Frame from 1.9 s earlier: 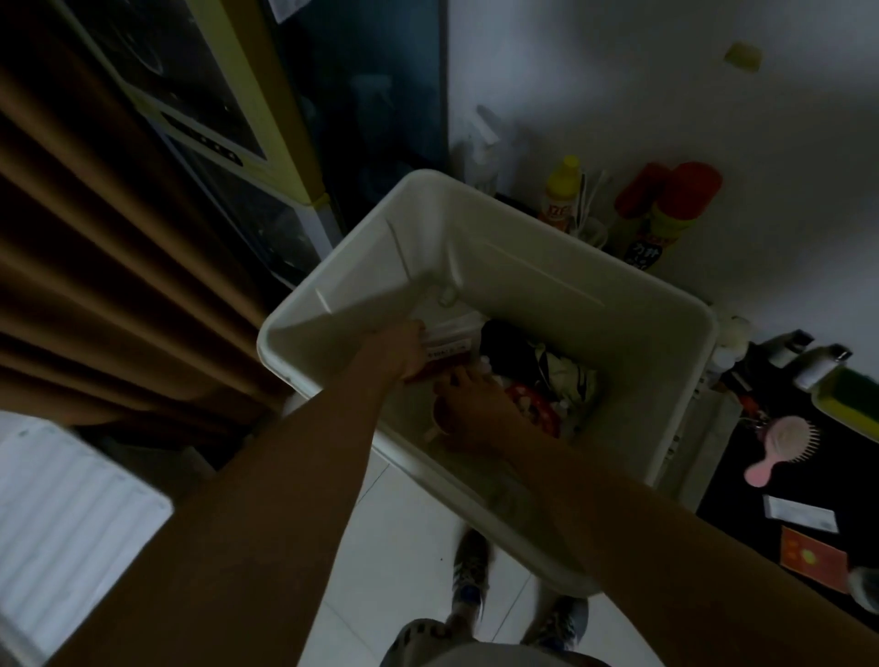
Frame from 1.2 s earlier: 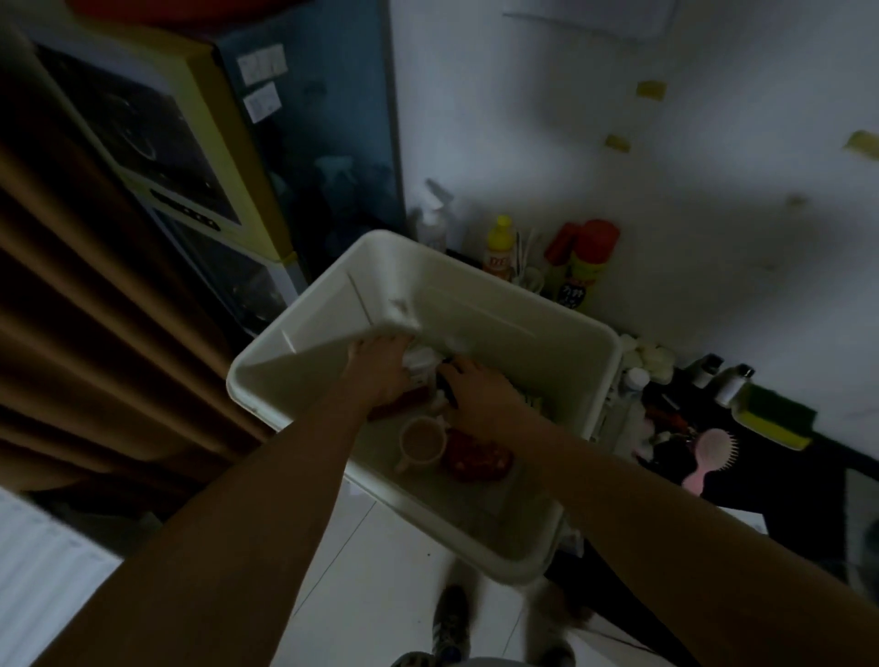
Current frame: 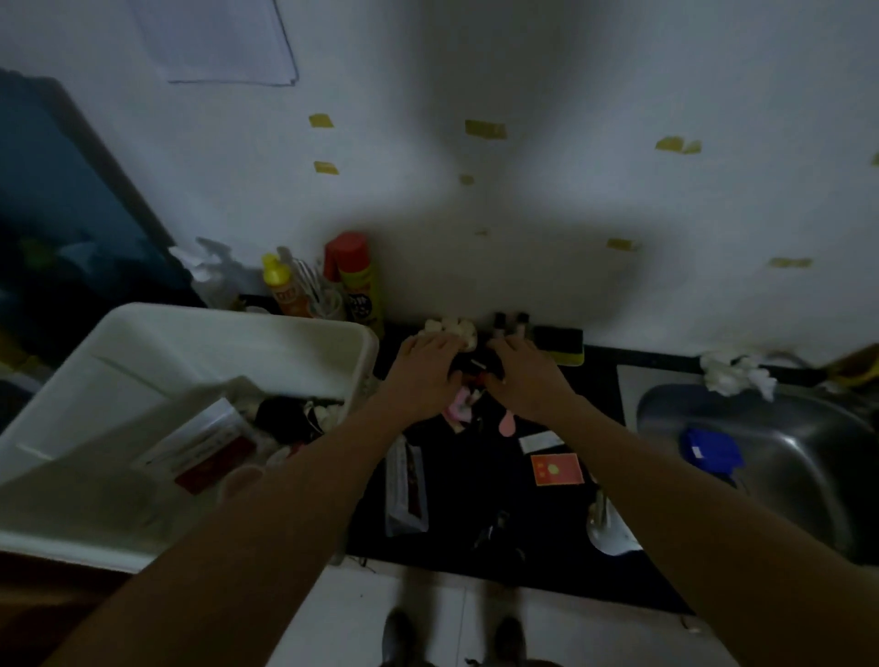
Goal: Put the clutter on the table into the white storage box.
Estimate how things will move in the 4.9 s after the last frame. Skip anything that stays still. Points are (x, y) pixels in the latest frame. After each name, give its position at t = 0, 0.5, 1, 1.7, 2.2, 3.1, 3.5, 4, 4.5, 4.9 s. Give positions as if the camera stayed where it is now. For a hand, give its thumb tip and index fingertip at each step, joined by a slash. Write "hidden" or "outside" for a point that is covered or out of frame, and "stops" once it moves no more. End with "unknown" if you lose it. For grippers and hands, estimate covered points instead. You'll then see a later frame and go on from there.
pink hairbrush: (507, 419) (507, 419) (511, 392) (513, 400) (520, 406) (527, 385) (515, 355) (441, 300) (287, 354) (241, 419)
bunch of keys with dark and red fobs: (475, 374) (475, 374) (475, 374) (496, 378) (494, 379) (495, 375) (475, 357) (389, 313) (234, 368) (187, 440)
left hand: (457, 371)/(464, 341) (488, 411)/(481, 414) (486, 405)/(483, 372) (497, 408)/(486, 377) (506, 399)/(486, 379) (489, 377)/(496, 379) (473, 337)/(483, 345) (366, 284)/(378, 290) (207, 343)/(223, 349) (160, 412)/(178, 413)
right hand: (488, 378)/(491, 350) (507, 413)/(510, 388) (504, 412)/(514, 366) (510, 407)/(523, 383) (516, 415)/(526, 387) (515, 393)/(530, 364) (500, 357)/(514, 322) (422, 314)/(441, 262) (266, 373)/(268, 313) (233, 446)/(224, 392)

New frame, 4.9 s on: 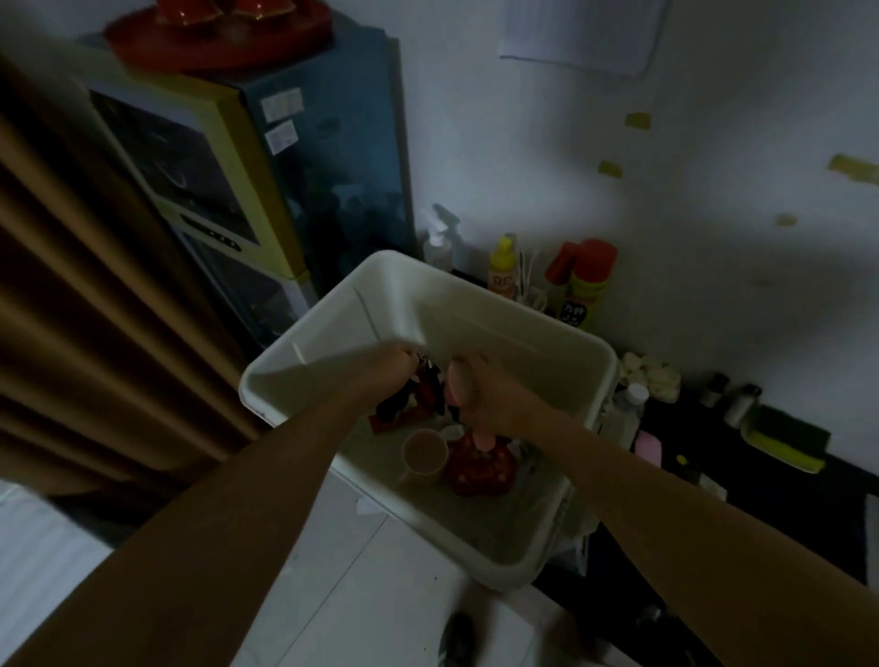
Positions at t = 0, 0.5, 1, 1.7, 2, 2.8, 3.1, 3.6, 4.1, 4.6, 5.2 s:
pink hairbrush: (463, 392) (457, 428) (455, 435) (454, 426) stops
bunch of keys with dark and red fobs: (415, 392) (388, 425) (401, 432) (401, 433) (397, 438) (385, 451) stops
small pink packet: (648, 448) (648, 448) (648, 448) (648, 448) (648, 448) (648, 448) (648, 448) (648, 448) (652, 448) (653, 464) (681, 494)
black hair tie with yellow bead and tag: (700, 477) (700, 477) (700, 477) (700, 477) (700, 477) (700, 477) (700, 477) (700, 477) (690, 468) (685, 489) (713, 490)
left hand: (409, 360)/(425, 368) (399, 396)/(408, 419) (401, 412)/(395, 422) (429, 391)/(428, 404) (500, 368)/(505, 370) (707, 428)/(712, 413) (713, 467)/(712, 446) (678, 497)/(678, 475) (684, 500)/(680, 476) (661, 495)/(664, 477) (690, 491)/(679, 478)
right hand: (459, 417)/(460, 361) (441, 435)/(448, 386) (447, 427)/(454, 408) (468, 416)/(466, 392) (518, 383)/(517, 353) (734, 446)/(726, 421) (747, 495)/(742, 469) (716, 512)/(707, 479) (701, 510)/(691, 478) (707, 517)/(694, 503) (739, 486)/(719, 482)

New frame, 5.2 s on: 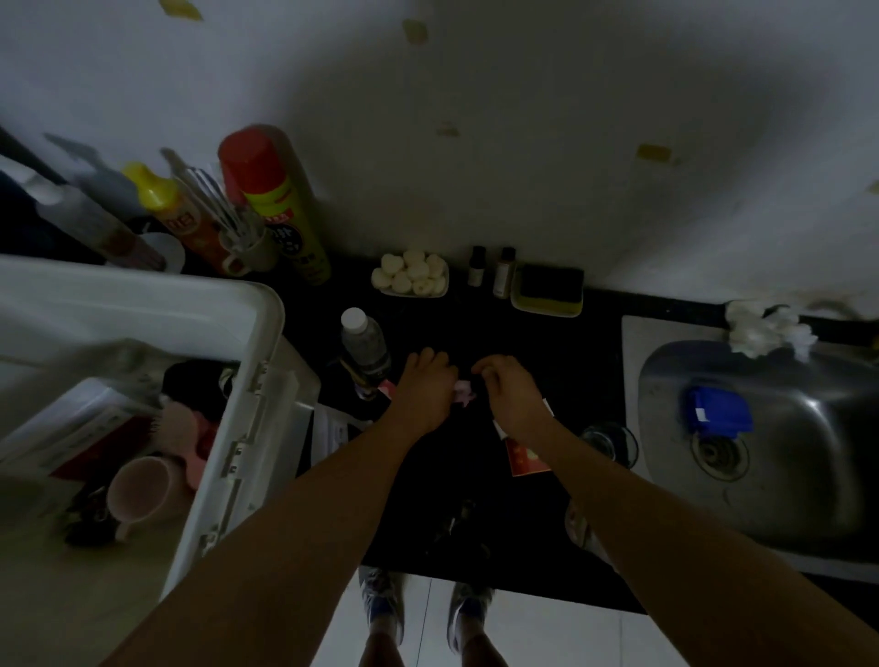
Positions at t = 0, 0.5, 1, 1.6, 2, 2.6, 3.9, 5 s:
small pink packet: (461, 392) (434, 339) (316, 260) (129, 328) (128, 390) (34, 374) hidden hidden
black hair tie with yellow bead and tag: (479, 381) (461, 348) (356, 242) (153, 325) (145, 383) (41, 363) hidden hidden
left hand: (457, 393)/(449, 382) (430, 347)/(423, 353) (284, 261)/(285, 265) (68, 357)/(61, 353) (67, 419)/(85, 413) outside outside (374, 360)/(383, 318)
right hand: (491, 373)/(478, 375) (458, 317)/(455, 317) (332, 217)/(333, 222) (108, 323)/(115, 321) (124, 402)/(138, 406) (11, 375)/(26, 362) (32, 372)/(48, 375) (425, 353)/(413, 320)

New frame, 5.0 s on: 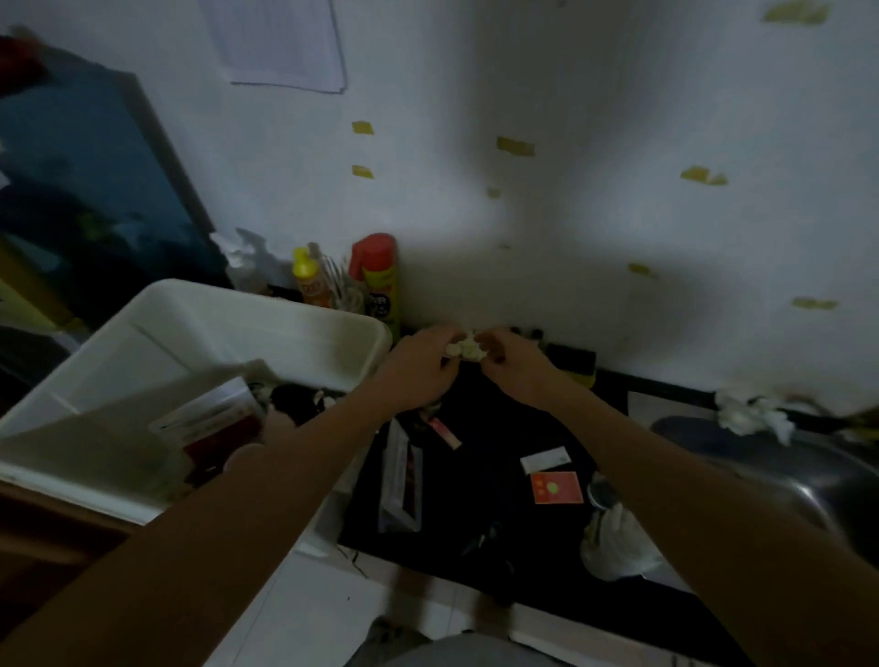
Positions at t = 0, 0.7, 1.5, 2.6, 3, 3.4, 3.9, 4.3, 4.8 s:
red card packet: (556, 487) (556, 487) (545, 491) (540, 435) (503, 363) (420, 314) (305, 345) (286, 408) (293, 451)
flat white sachet: (545, 459) (545, 459) (541, 455) (502, 427) (468, 359) (375, 319) (254, 363) (266, 433) (268, 497)
left hand: (457, 357)/(462, 336) (563, 479)/(567, 458) (538, 477)/(539, 466) (494, 430)/(496, 427) (451, 348)/(460, 345) (350, 311)/(361, 304) (232, 355)/(238, 349) (256, 414)/(257, 406) (264, 477)/(270, 472)
right hand: (486, 361)/(478, 343) (617, 458)/(609, 438) (565, 503)/(549, 463) (540, 429)/(550, 432) (500, 352)/(510, 358) (420, 302)/(424, 308) (299, 340)/(308, 342) (287, 409)/(305, 409) (294, 469)/(310, 455)

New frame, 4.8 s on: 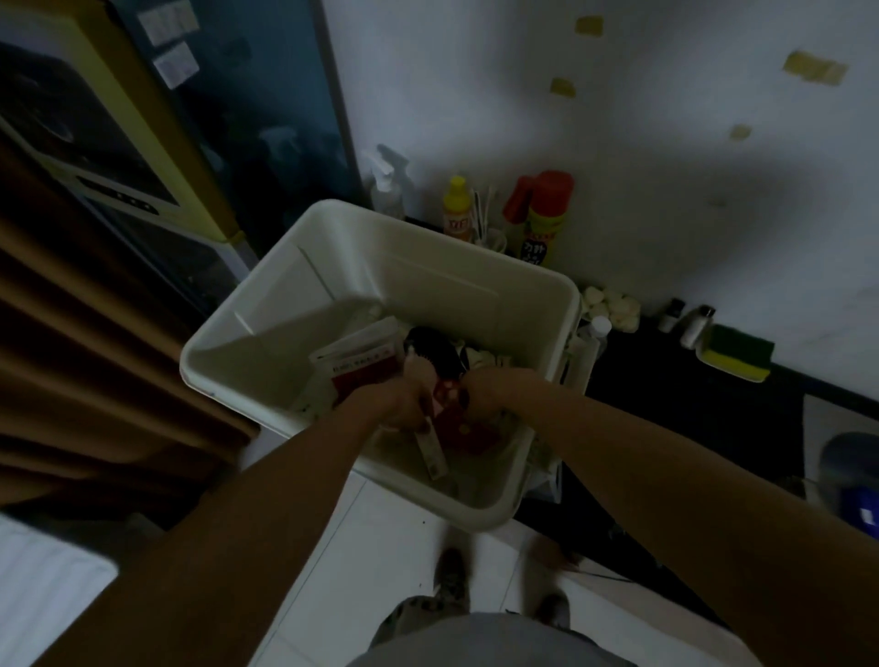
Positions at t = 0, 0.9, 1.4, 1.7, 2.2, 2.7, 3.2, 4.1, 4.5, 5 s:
red card packet: (452, 406) (443, 463) stops
gold tube: (558, 377) (558, 377) (558, 377) (558, 377) (558, 377) (558, 377) (562, 375) (658, 368) (641, 280) (487, 296)
narrow pink stick packet: (590, 406) (590, 406) (590, 406) (590, 406) (590, 406) (590, 406) (593, 401) (698, 377) (685, 290) (524, 309)
left hand: (425, 427)/(426, 421) (480, 360)/(480, 367) (622, 315)/(612, 314) (654, 370)/(647, 377) (624, 409)/(622, 409) (611, 406)/(606, 387) (599, 401)/(579, 375) (669, 339)/(676, 347) (657, 253)/(665, 263) (498, 271)/(485, 217)
right hand: (461, 426)/(469, 413) (514, 334)/(513, 335) (644, 329)/(638, 314) (675, 378)/(685, 387) (651, 406)/(641, 387) (617, 437)/(609, 422) (605, 437)/(586, 408) (709, 351)/(700, 369) (706, 276)/(700, 267) (534, 279)/(527, 270)

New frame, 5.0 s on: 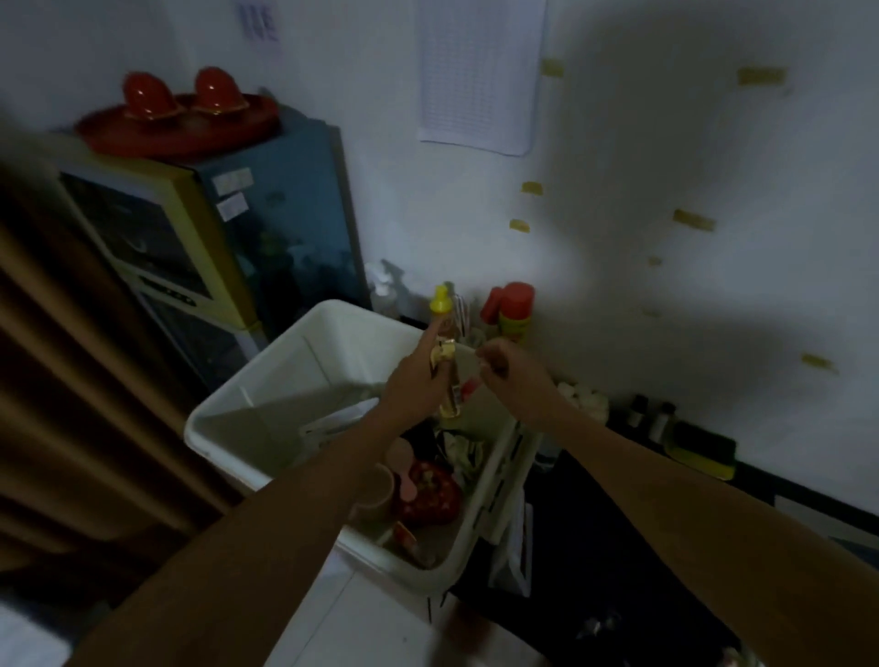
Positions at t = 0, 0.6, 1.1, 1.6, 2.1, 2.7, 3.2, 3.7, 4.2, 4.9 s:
gold tube: (446, 378) (410, 456) (420, 482) (437, 490) stops
narrow pink stick packet: (470, 388) (426, 458) (439, 482) (453, 507) stops
white and maroon tea pouch: (514, 550) (514, 550) (514, 550) (514, 550) (514, 550) (514, 550) (519, 525) (555, 531) (608, 450) (462, 359)
left hand: (451, 357)/(443, 316) (410, 436)/(405, 446) (411, 450)/(417, 453) (430, 424)/(435, 427) (543, 414)/(554, 403) (596, 533)/(593, 501) (542, 563)/(526, 540) (547, 520)/(557, 513) (586, 426)/(611, 419) (415, 332)/(437, 328)
right hand: (483, 365)/(477, 358) (427, 460)/(431, 460) (436, 478)/(438, 475) (455, 418)/(458, 416) (565, 418)/(563, 420) (609, 502)/(598, 483) (558, 527)/(546, 503) (591, 508)/(583, 481) (654, 416)/(653, 419) (494, 322)/(498, 322)

